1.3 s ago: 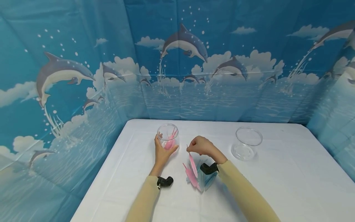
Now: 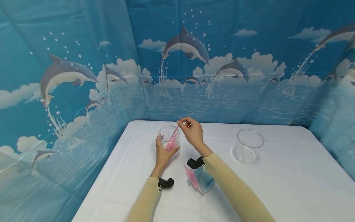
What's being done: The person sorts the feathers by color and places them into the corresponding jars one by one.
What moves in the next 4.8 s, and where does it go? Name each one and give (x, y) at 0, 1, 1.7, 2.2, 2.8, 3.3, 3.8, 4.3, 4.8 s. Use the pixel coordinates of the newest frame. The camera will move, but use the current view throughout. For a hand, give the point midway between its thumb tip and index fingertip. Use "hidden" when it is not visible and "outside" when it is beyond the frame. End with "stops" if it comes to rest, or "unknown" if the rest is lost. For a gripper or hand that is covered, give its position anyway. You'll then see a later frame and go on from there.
pink feather: (190, 176) (190, 176) (190, 176) (191, 176) (190, 169) (176, 136) (173, 138) (174, 140) hidden
right hand: (184, 122) (195, 147) (192, 167) (192, 172) (191, 157) (187, 123) (180, 125) (184, 129) (196, 157)

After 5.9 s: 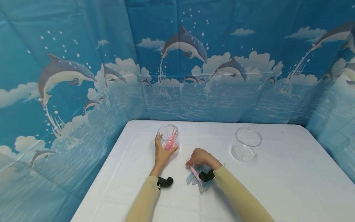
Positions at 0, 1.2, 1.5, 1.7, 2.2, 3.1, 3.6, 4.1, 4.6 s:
pink feather: (196, 176) (170, 130) (172, 138) hidden hidden hidden hidden hidden hidden
left hand: (173, 139) (174, 139) (173, 139) (174, 139) (173, 140) (173, 140) (174, 139) (166, 139) (205, 157)
right hand: (195, 164) (180, 122) (183, 126) (193, 128) (247, 132) (255, 145) stops

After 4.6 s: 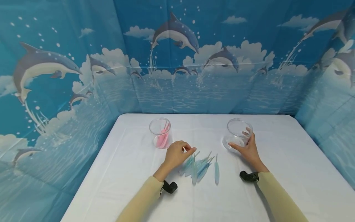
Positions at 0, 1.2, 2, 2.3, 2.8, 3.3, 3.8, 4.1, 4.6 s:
light blue feather: (194, 172) (190, 167) (221, 133) (233, 122) (233, 135) hidden hidden hidden hidden
light blue feather: (186, 166) (186, 166) (186, 166) (186, 166) (186, 166) (186, 166) (186, 166) (188, 165) (200, 154)
left hand: (198, 150) (201, 157) (223, 116) (230, 107) (233, 116) (206, 143) (199, 158) (200, 158) (215, 138)

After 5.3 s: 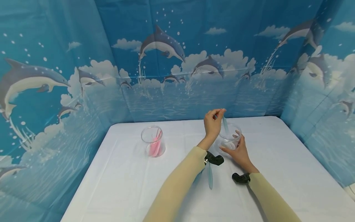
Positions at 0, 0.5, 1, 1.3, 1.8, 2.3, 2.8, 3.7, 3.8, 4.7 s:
light blue feather: (225, 125) (224, 136) hidden hidden hidden hidden hidden hidden hidden hidden
light blue feather: hidden hidden (183, 171) (183, 171) (184, 172) (188, 162) (214, 127) (223, 141) hidden hidden
left hand: (230, 111) (222, 126) (202, 155) (199, 161) (198, 161) (205, 146) (215, 112) (214, 125) (212, 129) (203, 166)

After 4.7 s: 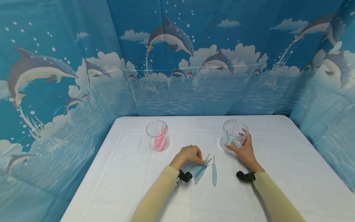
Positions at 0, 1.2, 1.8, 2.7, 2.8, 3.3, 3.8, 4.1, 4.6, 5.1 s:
light blue feather: (193, 168) (192, 165) (196, 160) (228, 128) (230, 131) hidden hidden hidden hidden hidden
left hand: (208, 163) (209, 159) (211, 150) (235, 115) (236, 118) (223, 130) (211, 160) (212, 160) (211, 163) (215, 161)

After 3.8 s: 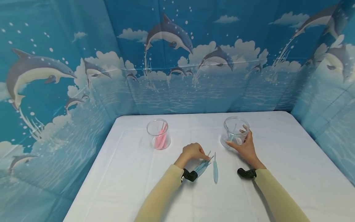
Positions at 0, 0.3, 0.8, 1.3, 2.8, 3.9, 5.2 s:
light blue feather: (200, 167) (200, 167) (200, 167) (200, 166) (234, 120) hidden hidden
left hand: (212, 158) (213, 158) (212, 161) (216, 159) (232, 107) (212, 140) (202, 162)

